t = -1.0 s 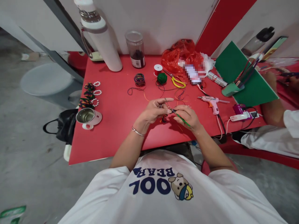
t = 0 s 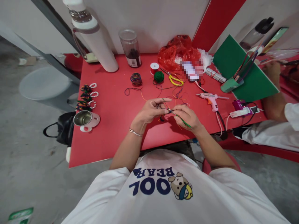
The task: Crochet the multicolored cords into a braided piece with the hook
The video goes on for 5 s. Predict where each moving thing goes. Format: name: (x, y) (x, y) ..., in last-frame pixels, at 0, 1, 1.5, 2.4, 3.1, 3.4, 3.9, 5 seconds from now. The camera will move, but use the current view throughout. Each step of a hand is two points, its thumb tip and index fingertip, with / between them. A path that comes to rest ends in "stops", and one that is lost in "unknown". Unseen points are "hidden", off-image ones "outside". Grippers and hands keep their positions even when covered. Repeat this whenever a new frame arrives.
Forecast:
green-handled crochet hook: (183, 121) (183, 123) (190, 121) (194, 117) (194, 115) (194, 116) (193, 115) (184, 116)
multicolored crocheted cord piece: (164, 115) (167, 118) (168, 120) (169, 118) (169, 118) (168, 117) (168, 117) (172, 115)
left hand: (170, 112)/(171, 102) (168, 115)/(172, 107) (169, 117)/(172, 109) (173, 112)/(170, 110) (173, 110)/(170, 110) (172, 110)/(169, 110) (172, 110)/(169, 110) (174, 111)/(171, 106)
right hand: (174, 117)/(169, 114) (173, 120)/(171, 116) (178, 119)/(173, 118) (184, 110)/(176, 116) (183, 109)/(177, 117) (183, 109)/(176, 117) (182, 109)/(175, 116) (176, 110)/(173, 113)

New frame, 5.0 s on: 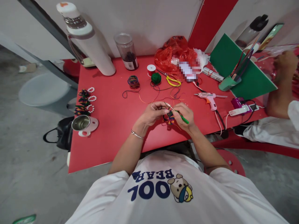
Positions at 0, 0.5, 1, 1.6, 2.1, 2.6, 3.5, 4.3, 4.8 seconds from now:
green-handled crochet hook: (182, 116) (191, 114) (188, 114) (180, 112) (180, 115) (180, 116) (189, 110) (178, 119) (184, 119)
multicolored crocheted cord piece: (170, 116) (170, 114) (169, 114) (168, 110) (166, 112) (168, 110) (172, 116) (165, 109) (164, 112)
left hand: (172, 112)/(169, 107) (171, 109)/(166, 105) (170, 107)/(166, 105) (171, 107)/(169, 100) (168, 107)/(167, 99) (169, 109)/(169, 101) (171, 116)/(171, 109) (166, 107)/(164, 101) (165, 111)/(166, 105)
right hand: (173, 112)/(171, 115) (181, 106)/(176, 114) (179, 106)/(174, 113) (173, 103)/(168, 108) (174, 108)/(169, 113) (173, 110)/(171, 109) (178, 109)/(174, 116) (169, 111)/(167, 111) (173, 115)/(169, 112)

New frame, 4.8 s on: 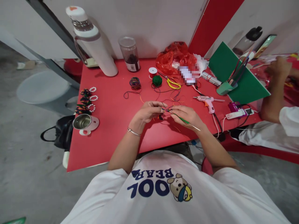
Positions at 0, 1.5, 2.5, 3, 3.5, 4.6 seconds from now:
left hand: (165, 112)/(166, 107) (166, 112)/(167, 104) (170, 111)/(170, 102) (166, 113)/(170, 105) (166, 115)/(169, 107) (166, 113)/(166, 109)
right hand: (173, 117)/(169, 114) (170, 117)/(165, 111) (175, 110)/(168, 108) (169, 121)/(168, 109) (172, 120)/(169, 113) (177, 117)/(171, 113)

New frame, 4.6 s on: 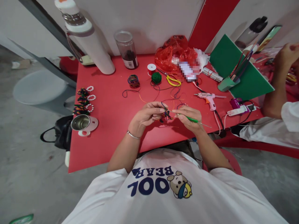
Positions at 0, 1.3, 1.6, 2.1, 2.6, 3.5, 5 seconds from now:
green-handled crochet hook: (191, 119) (186, 119) (181, 119) (182, 117) (183, 115) (182, 116) (183, 111)
multicolored crocheted cord piece: (166, 115) (167, 115) (168, 114) (169, 113) (170, 112) (169, 113) (172, 111)
left hand: (166, 112)/(166, 108) (166, 111)/(166, 107) (167, 112)/(170, 102) (169, 111)/(168, 94) (171, 109)/(168, 97) (170, 109)/(164, 94) (170, 109)/(165, 95)
right hand: (178, 115)/(171, 112) (175, 116)/(170, 109) (173, 115)/(168, 108) (174, 114)/(168, 107) (175, 111)/(169, 105) (175, 108)/(170, 109) (176, 105)/(169, 102)

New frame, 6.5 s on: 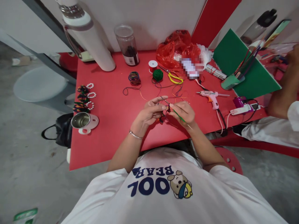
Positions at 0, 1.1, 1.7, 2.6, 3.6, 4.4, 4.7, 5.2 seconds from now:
green-handled crochet hook: (180, 117) (183, 115) (180, 117) (192, 111) (183, 112) (192, 113) (193, 111) (183, 113)
right hand: (170, 114)/(166, 107) (173, 110)/(168, 107) (172, 112)/(169, 108) (184, 112)/(177, 110) (174, 112)/(169, 105) (180, 116)/(176, 111) (184, 113)/(176, 110) (174, 110)/(171, 105)

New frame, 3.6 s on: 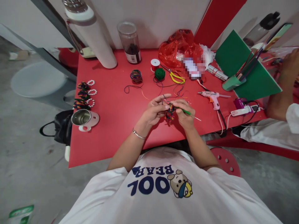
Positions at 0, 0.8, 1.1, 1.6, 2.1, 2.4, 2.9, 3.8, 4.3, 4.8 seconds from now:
green-handled crochet hook: (185, 112) (195, 113) (195, 111) (185, 113) (194, 105) (188, 114) (190, 116) (186, 112) (187, 115) (193, 117)
left hand: (172, 108)/(171, 97) (169, 110)/(171, 99) (171, 110)/(172, 100) (175, 108)/(173, 97) (172, 112)/(172, 103) (172, 108)/(169, 99) (170, 109)/(170, 102) stops
right hand: (176, 111)/(172, 105) (183, 115)/(178, 111) (186, 112)/(178, 109) (176, 110)/(173, 104) (184, 107)/(178, 108) (174, 112)/(171, 109) (177, 116)/(173, 112) (177, 108)/(172, 105) (177, 114)/(172, 108) (180, 116)/(177, 110)

